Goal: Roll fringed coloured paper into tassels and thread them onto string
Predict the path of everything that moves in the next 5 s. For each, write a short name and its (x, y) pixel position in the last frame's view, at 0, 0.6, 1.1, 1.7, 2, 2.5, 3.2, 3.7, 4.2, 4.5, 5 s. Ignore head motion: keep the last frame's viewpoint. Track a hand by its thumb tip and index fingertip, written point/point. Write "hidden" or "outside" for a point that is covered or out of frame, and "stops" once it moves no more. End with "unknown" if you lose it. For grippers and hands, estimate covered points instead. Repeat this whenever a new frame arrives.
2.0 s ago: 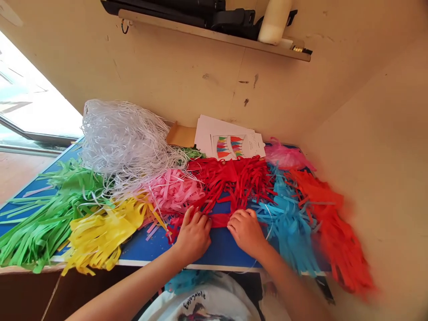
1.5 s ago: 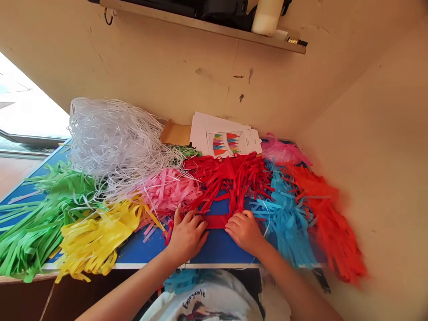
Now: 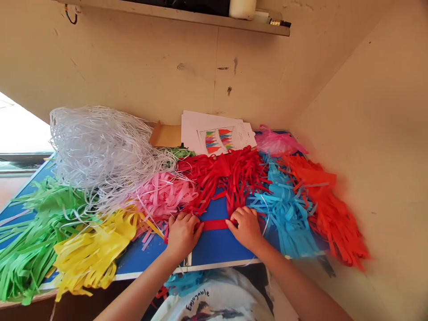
red fringed paper tassel: (215, 225) (215, 223) (216, 224) (217, 223) (218, 224) (217, 226) (218, 226) (221, 273) (214, 257) (211, 274) (208, 256)
left hand: (202, 222)/(199, 225) (207, 226)/(210, 225) (203, 228)/(202, 231) (207, 229)/(212, 227) (212, 226)/(214, 226) (206, 227)/(205, 229) (212, 229)/(214, 229) (209, 244)/(215, 244) (210, 245)/(212, 244) (212, 238)/(212, 247) (213, 238)/(216, 238)
right hand: (228, 219)/(233, 223) (222, 224)/(222, 222) (228, 220)/(231, 222) (226, 223)/(225, 223) (223, 222)/(223, 221) (228, 222)/(230, 225) (223, 228)/(224, 233) (216, 251)/(218, 254) (228, 219)/(227, 221) (247, 192)/(243, 193) (219, 238)/(217, 237)

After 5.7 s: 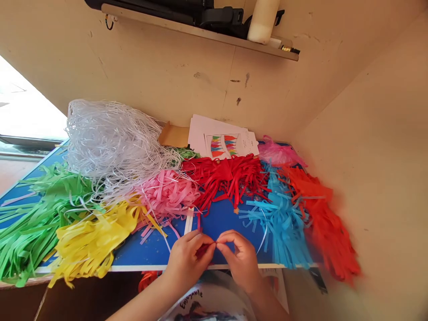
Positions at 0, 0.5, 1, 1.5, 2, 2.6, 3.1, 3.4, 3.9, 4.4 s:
red fringed paper tassel: (205, 251) (205, 249) (203, 250) (208, 252) (211, 236) (212, 237) (203, 274) (204, 273) (197, 281) hidden
white ribbon string: (265, 233) (265, 233) (265, 233) (265, 233) (265, 233) (265, 233) (267, 240) (226, 248) (207, 253) (250, 253)
left hand: (212, 242)/(214, 247) (215, 244)/(217, 249) (212, 250)/(213, 249) (214, 254)/(216, 249) (214, 250)/(218, 253) (217, 252)/(218, 255) (212, 248)/(214, 243) (211, 243)/(211, 237) (208, 255)/(209, 253) unknown
right hand: (218, 242)/(217, 246) (220, 244)/(219, 246) (218, 249)/(218, 242) (220, 249)/(220, 252) (224, 248)/(221, 249) (224, 250)/(220, 251) (273, 214)/(272, 217) (226, 244)/(227, 251) (206, 251)/(206, 246) (279, 205)/(284, 204)

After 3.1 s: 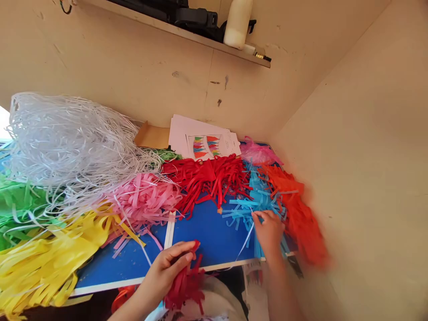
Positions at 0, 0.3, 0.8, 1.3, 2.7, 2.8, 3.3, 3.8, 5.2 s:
red fringed paper tassel: (187, 281) (187, 280) (182, 288) hidden (146, 301) stops
pink fringed paper tassel: hidden hidden hidden hidden (143, 182) (145, 182) (142, 189) (143, 188) (142, 194)
white ribbon string: (248, 237) (206, 250) (190, 255) (234, 251) hidden hidden (257, 227) stops
left hand: (194, 252)/(197, 247) (193, 247)/(193, 241) (189, 260)/(191, 258) unknown
right hand: (254, 211)/(253, 215) (208, 246)/(210, 253) (187, 256)/(187, 251) (259, 202)/(264, 201) (155, 183)/(153, 176) (155, 177)/(156, 179) (157, 188)/(152, 188) (155, 194)/(155, 195) (137, 225)/(142, 203)

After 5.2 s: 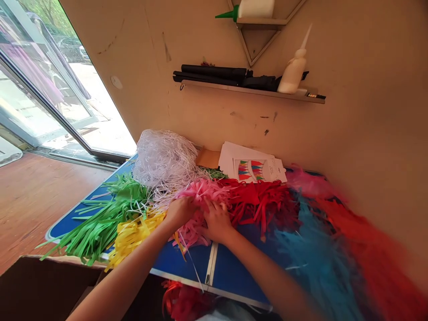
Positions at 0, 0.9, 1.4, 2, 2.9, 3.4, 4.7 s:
pink fringed paper tassel: (200, 202) (239, 215) (242, 239) (240, 240) (242, 253) (241, 251) (241, 247)
left hand: (196, 203)/(193, 205) (235, 227)/(243, 219) (235, 251)/(245, 248) (208, 241)/(218, 233) (233, 257)/(236, 262) (230, 240)/(226, 247) (231, 259)/(232, 254)
right hand: (195, 227)/(199, 209) (246, 234)/(233, 234) (297, 231)/(289, 225) (253, 258)/(243, 254) (253, 266)/(247, 266) (254, 246)/(255, 255) (255, 253)/(255, 257)

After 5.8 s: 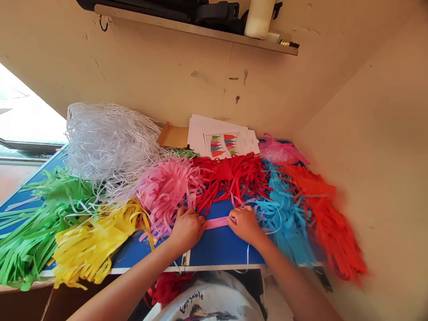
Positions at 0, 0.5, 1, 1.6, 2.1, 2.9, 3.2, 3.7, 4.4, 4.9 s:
left hand: (207, 223)/(201, 228) (206, 223)/(204, 227) (207, 219)/(206, 220) (210, 221)/(210, 224) (204, 221)/(204, 224) (211, 225)/(215, 224) (214, 220)/(213, 223) (202, 223)/(207, 223) (206, 220)/(205, 222) (207, 221)/(216, 219)
right hand: (229, 217)/(232, 223) (231, 217)/(233, 222) (230, 215)/(233, 216) (225, 222)/(224, 220) (230, 220)/(232, 224) (227, 220)/(227, 221) (222, 219)/(223, 219) (229, 220)/(230, 223) (231, 220)/(233, 223) (231, 218)/(230, 220)

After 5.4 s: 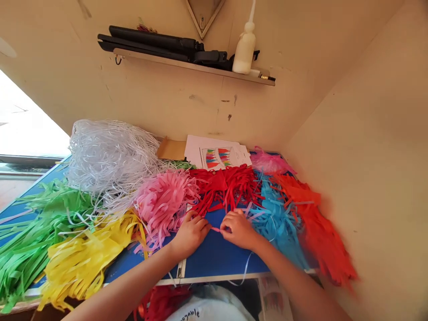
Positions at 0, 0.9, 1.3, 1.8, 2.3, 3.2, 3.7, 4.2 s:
pink fringed paper tassel: (215, 229) (205, 266) (199, 282) (193, 280) (199, 273) (193, 283) (191, 278) (201, 251)
left hand: (209, 230)/(212, 229) (203, 246)/(207, 248) (206, 237)/(203, 248) (205, 241)/(204, 247) (208, 245)/(209, 249) (212, 263)/(208, 265) (208, 257)/(207, 258) (205, 259)/(213, 258)
right hand: (221, 228)/(223, 233) (216, 227)/(217, 231) (242, 204)/(240, 203) (239, 207)/(237, 208) (213, 244)/(212, 245) (209, 257)/(210, 260) (215, 250)/(215, 256) (215, 257)/(209, 258)

